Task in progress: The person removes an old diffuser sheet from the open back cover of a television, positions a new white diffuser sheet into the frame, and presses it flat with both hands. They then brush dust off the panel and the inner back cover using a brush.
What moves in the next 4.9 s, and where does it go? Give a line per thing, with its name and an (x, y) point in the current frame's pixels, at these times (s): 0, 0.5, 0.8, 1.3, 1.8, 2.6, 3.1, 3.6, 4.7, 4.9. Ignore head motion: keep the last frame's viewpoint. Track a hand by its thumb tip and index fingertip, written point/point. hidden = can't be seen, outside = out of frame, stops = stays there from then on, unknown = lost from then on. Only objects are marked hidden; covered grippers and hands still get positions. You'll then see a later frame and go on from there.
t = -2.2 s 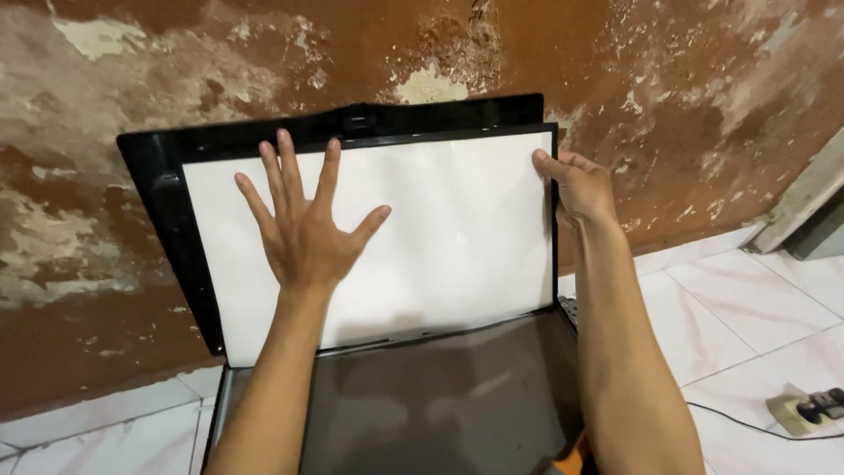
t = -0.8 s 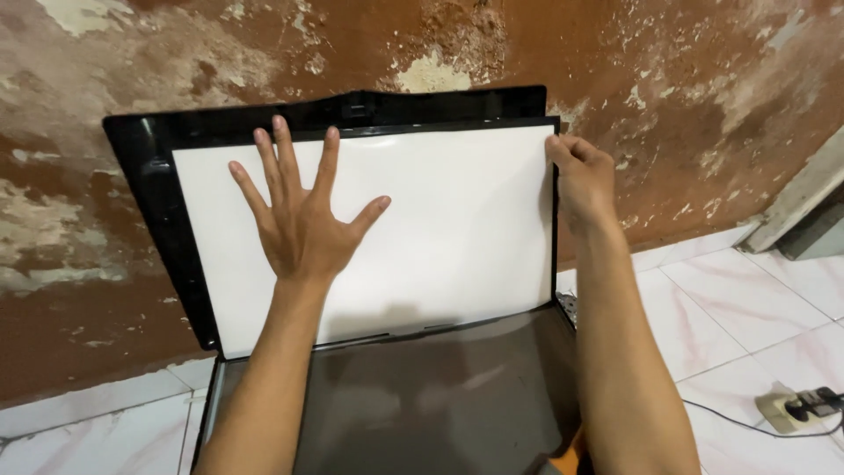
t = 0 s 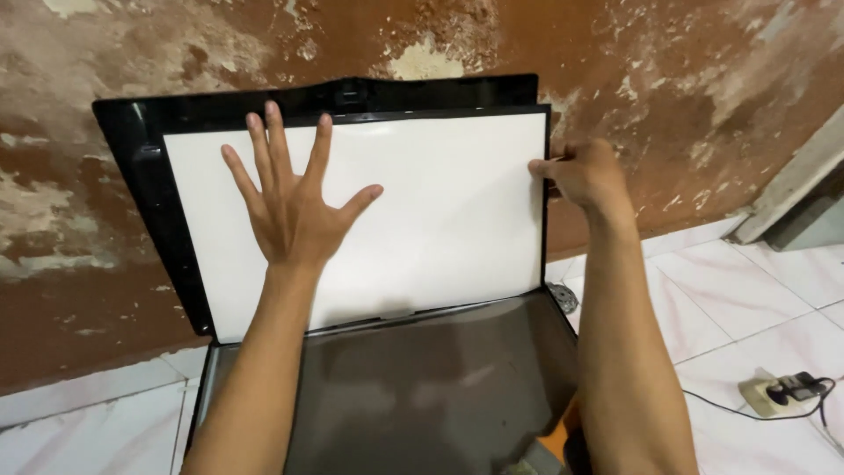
left hand: (386, 189)/(327, 115) (375, 190)/(319, 117) (377, 188)/(318, 114) (378, 190)/(325, 118) (378, 190)/(325, 120) (379, 190)/(328, 121) (378, 188)/(326, 119) (382, 189)/(328, 120) (393, 317)/(409, 240) (392, 316)/(411, 242)
right hand: (538, 169)/(542, 169) (538, 268)/(532, 269) (533, 274)/(532, 274) (535, 279)/(533, 274) (534, 286)/(536, 232) (522, 275)/(532, 242) (526, 273)/(533, 251) (527, 274)/(536, 249) (519, 286)/(535, 249) (521, 285)/(536, 251)

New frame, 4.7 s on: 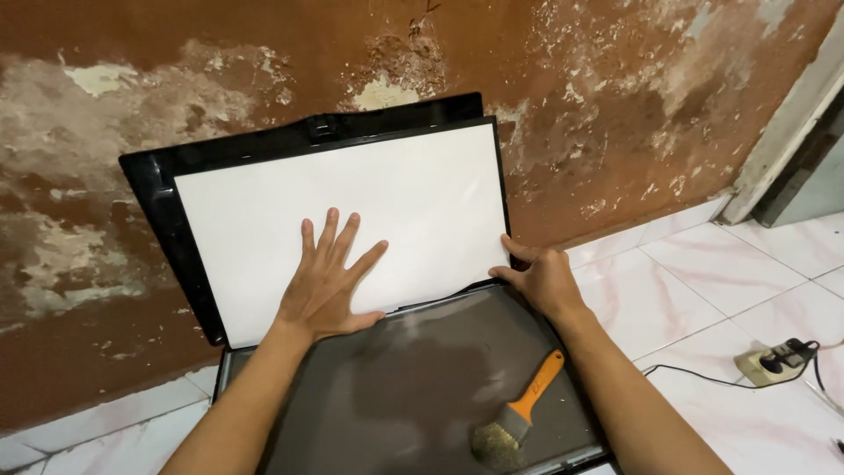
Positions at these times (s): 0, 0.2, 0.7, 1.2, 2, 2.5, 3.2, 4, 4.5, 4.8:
left hand: (381, 314)/(386, 244) (381, 314)/(388, 245) (393, 319)/(391, 245) (389, 310)/(396, 244) (396, 296)/(394, 238) (393, 302)/(406, 255) (426, 285)/(417, 227) (418, 283)/(415, 234) (414, 286)/(416, 239) (413, 294)/(416, 244)
right hand: (493, 275)/(502, 240) (494, 274)/(503, 242) (495, 274)/(505, 242) (495, 274)/(504, 241) (496, 274)/(504, 241) (495, 275)/(504, 240) (475, 280)/(505, 237) (482, 277)/(509, 237) (489, 274)/(507, 234) (490, 278)/(504, 233)

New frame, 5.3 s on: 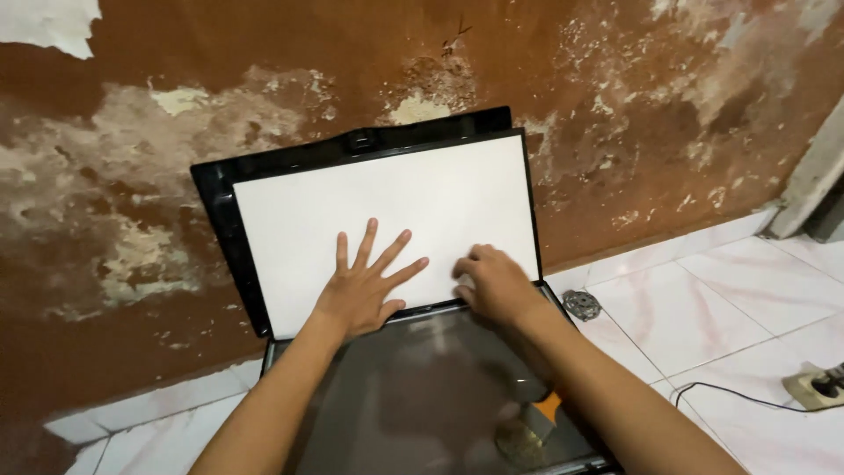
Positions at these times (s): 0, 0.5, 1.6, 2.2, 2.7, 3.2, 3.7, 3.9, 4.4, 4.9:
left hand: (401, 303)/(424, 262) (370, 319)/(389, 277) (352, 314)/(359, 279) (328, 318)/(335, 274) (286, 331)/(264, 273) (287, 332)/(260, 319) (262, 344)/(261, 334) stops
right hand: (461, 290)/(457, 277) (410, 304)/(410, 286) (402, 309)/(404, 284) (408, 306)/(406, 283) (410, 311)/(408, 288) stops

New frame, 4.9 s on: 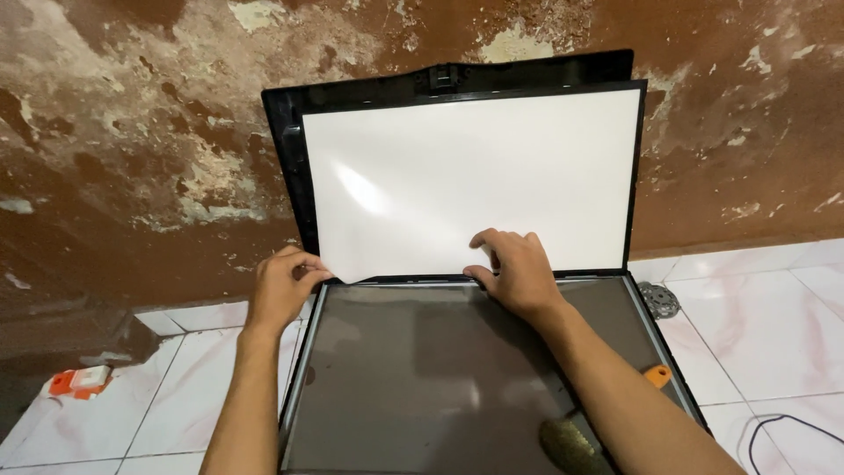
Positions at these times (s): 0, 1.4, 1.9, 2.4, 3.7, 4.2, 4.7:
left hand: (325, 278)/(323, 272) (329, 268)/(322, 262) (334, 270)/(323, 260) (332, 275)/(309, 248) (348, 275)/(374, 259) (360, 266)/(370, 251) (389, 267)/(388, 216)

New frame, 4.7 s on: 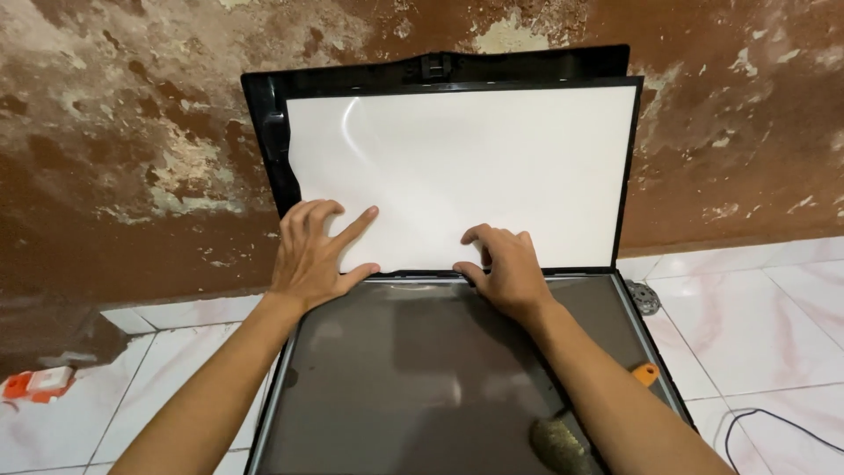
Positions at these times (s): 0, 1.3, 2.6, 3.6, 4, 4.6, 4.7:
left hand: (379, 265)/(378, 212) (316, 260)/(349, 230) (311, 274)/(305, 262) (323, 265)/(305, 254) (314, 271)/(308, 250) (317, 272)/(309, 258) (318, 274)/(308, 258)

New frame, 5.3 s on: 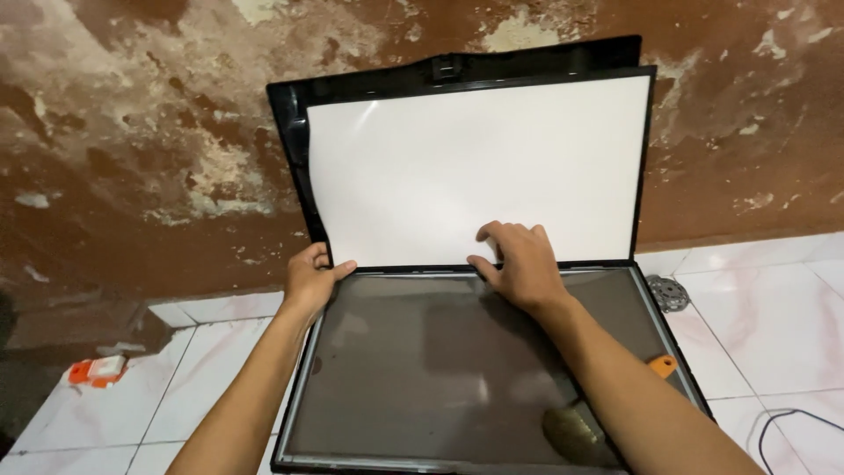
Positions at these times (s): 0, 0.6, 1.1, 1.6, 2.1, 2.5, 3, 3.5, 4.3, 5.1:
white diffuser sheet: (480, 177) (482, 179) (479, 183) (479, 182) (478, 180) (476, 177) (475, 175) (479, 178) (464, 183) (440, 186)
left hand: (355, 268)/(341, 254) (341, 260)/(335, 253) (340, 255)/(334, 254) (358, 230)/(314, 184) (395, 196)/(322, 176) (365, 161)/(313, 141) (338, 195)/(313, 161) (340, 247)/(321, 216) (428, 236)/(394, 181) (429, 252)/(384, 186)
right hand: (475, 262)/(480, 238) (475, 264)/(479, 241) (476, 266)/(478, 241) (472, 262)/(456, 225) (468, 260)/(455, 224) (466, 258)/(452, 223) (465, 257)/(454, 221) (466, 260)/(455, 223) (474, 255)/(470, 201) (385, 170)/(402, 111)

